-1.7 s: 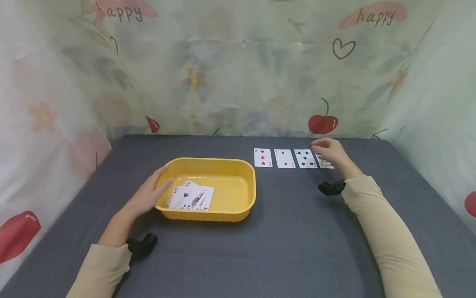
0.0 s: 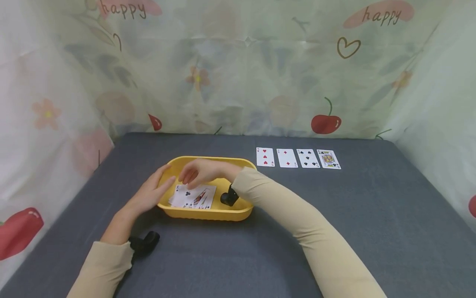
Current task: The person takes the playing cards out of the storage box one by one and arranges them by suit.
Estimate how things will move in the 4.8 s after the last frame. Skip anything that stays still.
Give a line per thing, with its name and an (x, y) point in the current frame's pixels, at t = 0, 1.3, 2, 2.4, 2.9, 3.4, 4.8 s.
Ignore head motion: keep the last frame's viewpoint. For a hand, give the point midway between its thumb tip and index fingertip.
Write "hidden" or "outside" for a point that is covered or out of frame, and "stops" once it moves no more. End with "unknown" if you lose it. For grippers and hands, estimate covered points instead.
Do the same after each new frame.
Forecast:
ace of clubs card: (187, 194) (198, 196) (209, 173) (228, 164) (257, 159) (277, 165) (334, 177)
right hand: (187, 183) (199, 188) (211, 164) (230, 155) (259, 151) (279, 155) (333, 168)

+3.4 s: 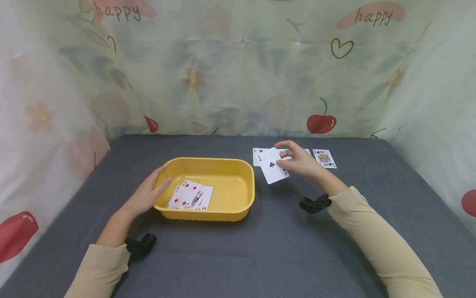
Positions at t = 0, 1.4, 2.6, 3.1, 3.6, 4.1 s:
ace of clubs card: (272, 165) (329, 176) (337, 180) stops
right hand: (275, 155) (329, 168) (337, 173) (325, 167) (271, 161) (225, 162)

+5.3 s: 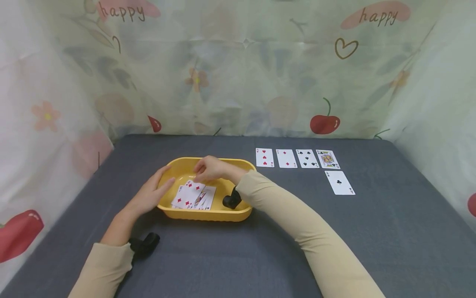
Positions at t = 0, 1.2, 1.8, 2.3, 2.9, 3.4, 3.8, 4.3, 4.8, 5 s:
four of diamonds card: (188, 195) (188, 196) (187, 195) (193, 188) (213, 177) (237, 170) (262, 166) (288, 169) (295, 178) (295, 179)
right hand: (196, 176) (196, 188) (197, 186) (201, 175) (215, 163) (237, 155) (263, 152) (289, 155) (296, 164) (295, 165)

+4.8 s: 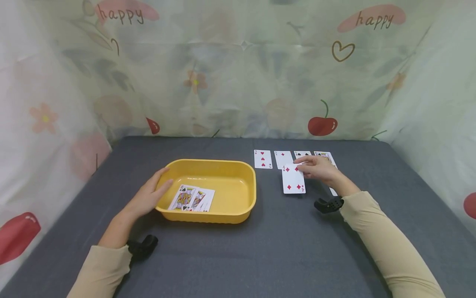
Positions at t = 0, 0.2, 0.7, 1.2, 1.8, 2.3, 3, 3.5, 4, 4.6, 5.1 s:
right hand: (294, 165) (293, 167) (291, 170) (293, 170) (279, 162) (245, 160) (202, 169) (192, 179) (190, 187) (192, 192) (193, 185)

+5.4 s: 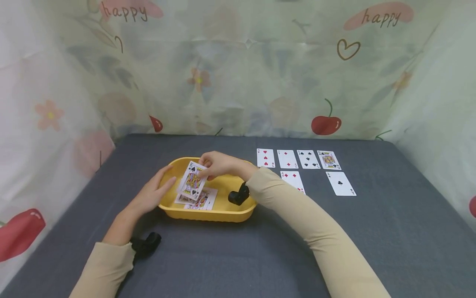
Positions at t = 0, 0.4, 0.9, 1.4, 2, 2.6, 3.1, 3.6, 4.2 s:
king of spades card: (193, 180) (207, 172) (231, 168) (254, 166) (275, 166) (293, 166) (316, 168) (321, 176) (318, 181)
right hand: (201, 172) (212, 162) (233, 156) (255, 154) (277, 155) (296, 157) (314, 155) (317, 163) (314, 171)

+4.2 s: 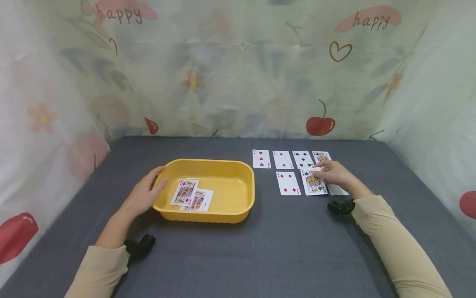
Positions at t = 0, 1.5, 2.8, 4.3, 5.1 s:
diamonds face card: (184, 192) (184, 192) (184, 192) (190, 199) (198, 183)
right hand: (310, 171) (254, 162) (191, 176) (191, 193) (196, 172)

